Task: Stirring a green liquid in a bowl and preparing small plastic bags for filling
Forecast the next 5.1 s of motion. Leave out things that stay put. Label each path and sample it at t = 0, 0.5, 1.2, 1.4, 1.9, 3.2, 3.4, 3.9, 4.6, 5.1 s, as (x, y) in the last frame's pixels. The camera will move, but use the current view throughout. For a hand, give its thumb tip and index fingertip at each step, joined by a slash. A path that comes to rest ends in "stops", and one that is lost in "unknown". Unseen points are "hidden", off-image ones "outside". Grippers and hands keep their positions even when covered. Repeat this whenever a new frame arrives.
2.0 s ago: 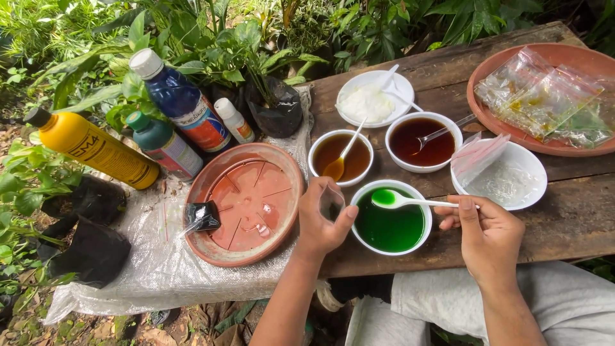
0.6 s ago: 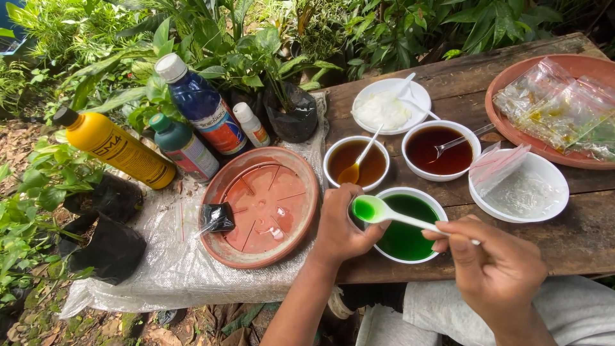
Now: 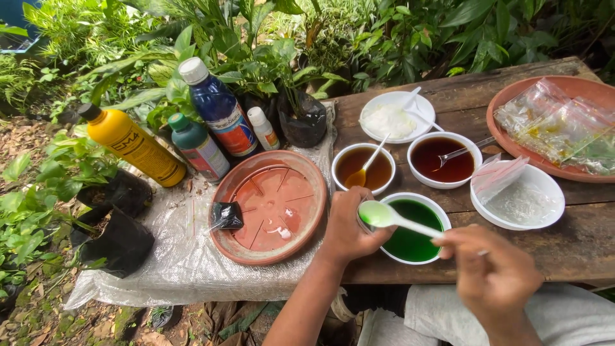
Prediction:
white plastic spoon: (406, 223) (431, 222) (432, 222) (430, 222) (433, 215) (433, 220) (433, 216) stops
small clear zip bag: (366, 219) (358, 224) (368, 232) (368, 235) (359, 225) (356, 228) (357, 224) (360, 223) (359, 223) (364, 220)
left hand: (391, 225)/(373, 206) (392, 232)/(361, 217) (393, 236)/(362, 227) (398, 240)/(364, 225) (390, 232)/(359, 218) (382, 236)/(363, 219) (386, 237)/(360, 204) (385, 231)/(365, 216) (384, 228)/(363, 214) (386, 224)/(369, 212)
right hand: (459, 247)/(443, 237) (491, 219)/(470, 220) (489, 214)/(468, 217) (490, 213)/(468, 217) (486, 211)/(468, 213) (485, 216)/(467, 216) (486, 214)/(467, 215) (483, 212)/(466, 215) (484, 212)/(467, 216) (478, 212)/(463, 214)

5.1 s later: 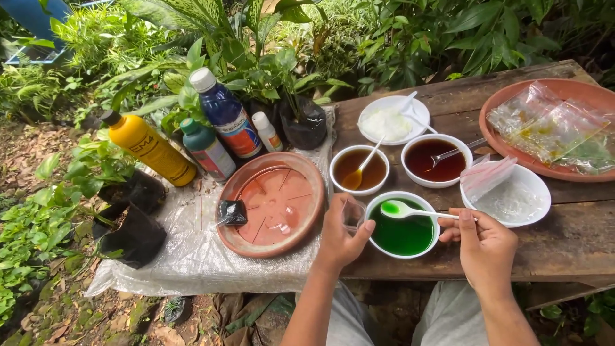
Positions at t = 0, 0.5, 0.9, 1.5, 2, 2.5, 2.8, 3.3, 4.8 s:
white plastic spoon: (419, 211) (420, 212) (420, 212) (409, 209) (381, 226) (426, 215) stops
right hand: (461, 210)/(449, 212) (463, 210)/(450, 213) (465, 209)/(451, 213) (463, 214)/(449, 211) (418, 244)/(409, 232) (478, 208)/(462, 214) (469, 210)/(457, 211) stops

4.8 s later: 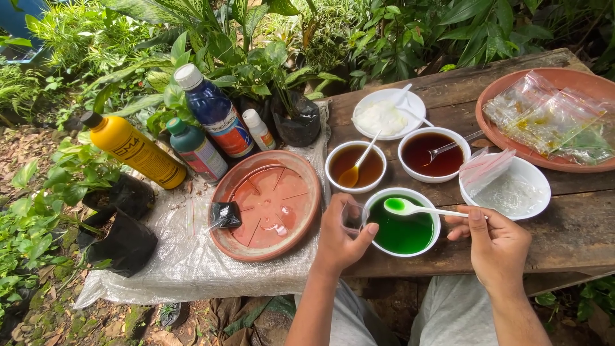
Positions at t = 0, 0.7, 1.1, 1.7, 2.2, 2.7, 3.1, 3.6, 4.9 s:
white plastic spoon: (424, 210) (408, 213) (390, 225) (425, 198) (425, 208) (424, 208) (423, 207) (428, 207) (421, 202)
right hand: (471, 207)/(458, 208) (459, 225)/(451, 216) (432, 249)/(423, 234) (481, 208)/(466, 207) (470, 205)/(459, 207) (465, 205)/(454, 209) (468, 206)/(455, 209) (480, 208)/(465, 211) (475, 210)/(462, 210)

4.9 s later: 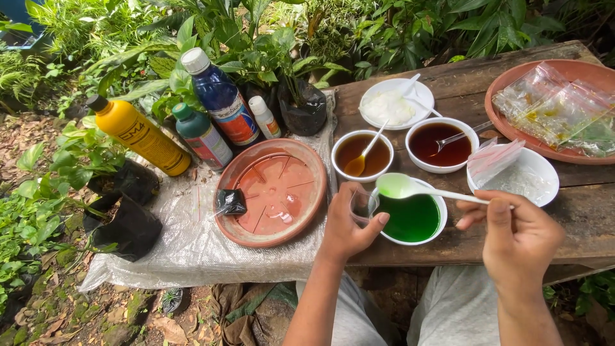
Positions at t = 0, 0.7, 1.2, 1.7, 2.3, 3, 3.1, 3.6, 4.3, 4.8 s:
white plastic spoon: (430, 191) (428, 202) (428, 200) (427, 200) (427, 200) (428, 197) (422, 199) (398, 211) (431, 200) (430, 199)
right hand: (487, 199)/(472, 199) (473, 201)/(460, 203) (469, 199)/(458, 204) (470, 199)/(458, 204) (472, 199)/(461, 203) (484, 202)/(469, 203) (476, 208)/(464, 204) (440, 231)/(430, 220) (483, 195)/(468, 201) (473, 196)/(462, 198)

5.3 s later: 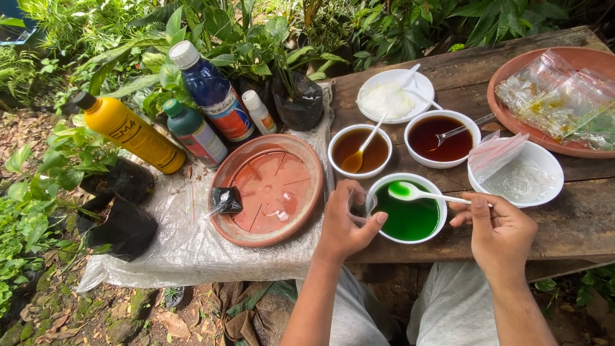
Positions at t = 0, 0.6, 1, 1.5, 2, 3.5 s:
white plastic spoon: (430, 195) (431, 196) (432, 195) (399, 210) (403, 208) (432, 195)
right hand: (473, 193)/(462, 196) (477, 194)/(465, 196) (485, 199)/(471, 201) (446, 233)/(437, 221) (454, 231)/(448, 222) (476, 196)/(465, 199)

